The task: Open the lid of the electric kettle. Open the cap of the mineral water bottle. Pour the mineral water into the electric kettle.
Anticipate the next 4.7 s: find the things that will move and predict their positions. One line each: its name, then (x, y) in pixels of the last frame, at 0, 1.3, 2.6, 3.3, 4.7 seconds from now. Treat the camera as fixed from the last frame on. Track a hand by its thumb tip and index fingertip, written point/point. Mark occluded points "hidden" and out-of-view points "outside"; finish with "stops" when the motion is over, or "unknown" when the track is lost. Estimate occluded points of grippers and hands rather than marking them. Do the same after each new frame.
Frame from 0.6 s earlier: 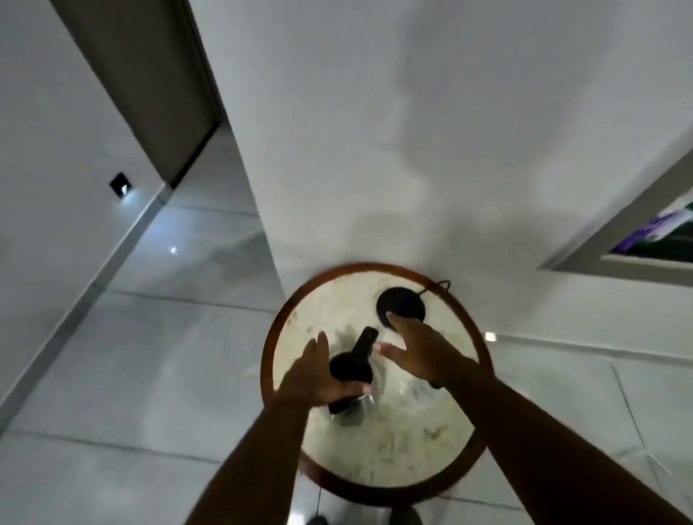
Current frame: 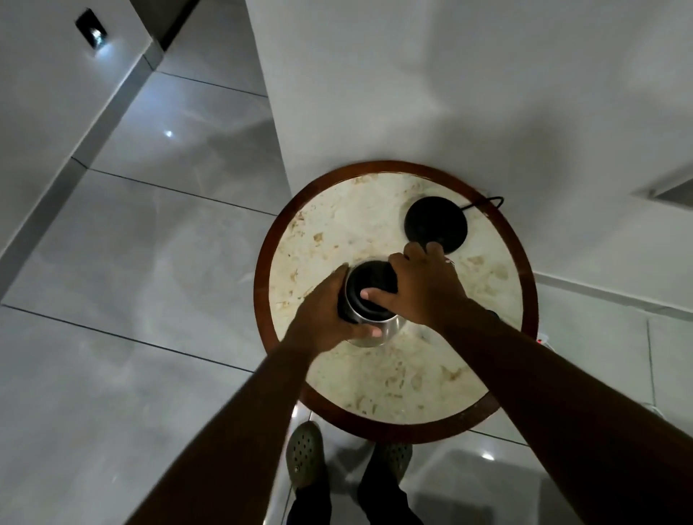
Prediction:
steel electric kettle with black lid: (372, 303) (388, 290) stops
clear plastic water bottle: hidden (463, 330) (459, 337) (423, 351) (448, 390)
dark blue bottle cap: hidden (483, 319) hidden (354, 310) (340, 294)
left hand: (385, 333)/(366, 270) (411, 359)/(392, 355) (490, 349)/(479, 309) (380, 308)/(380, 307) (364, 287)/(362, 295)
right hand: (367, 293)/(399, 266) (436, 358)/(472, 307) (427, 332)/(446, 318) (400, 375)/(425, 324) (403, 361)/(416, 323)

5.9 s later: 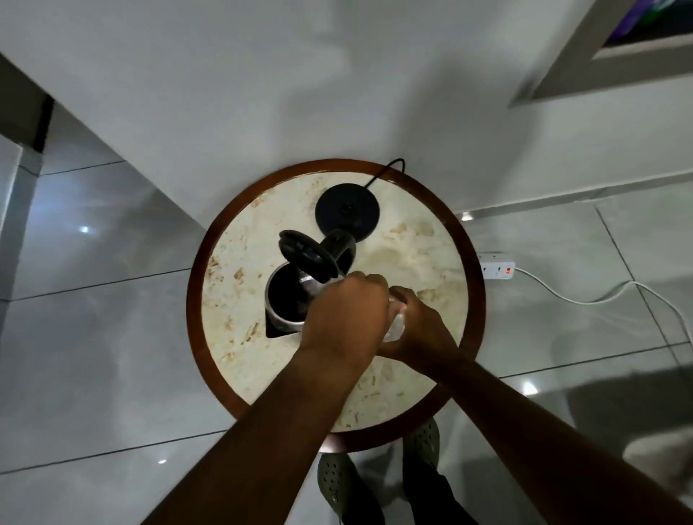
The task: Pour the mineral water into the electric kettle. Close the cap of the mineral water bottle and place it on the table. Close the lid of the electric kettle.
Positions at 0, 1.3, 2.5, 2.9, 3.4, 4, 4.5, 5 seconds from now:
steel electric kettle with black lid: (301, 297) (301, 297) (312, 262) (345, 182) (350, 188) stops
left hand: (404, 289)/(380, 282) (306, 351)/(253, 312) (330, 271)/(276, 211) (356, 180)/(338, 145) (361, 180)/(330, 139) (351, 170)/(321, 133) stops
right hand: (362, 343)/(380, 295) (439, 292)/(449, 276) (356, 247)/(353, 237) (389, 168)/(388, 158) (397, 176)/(412, 141) (390, 171)/(404, 141) (384, 169)/(401, 139) (383, 168)/(401, 138)

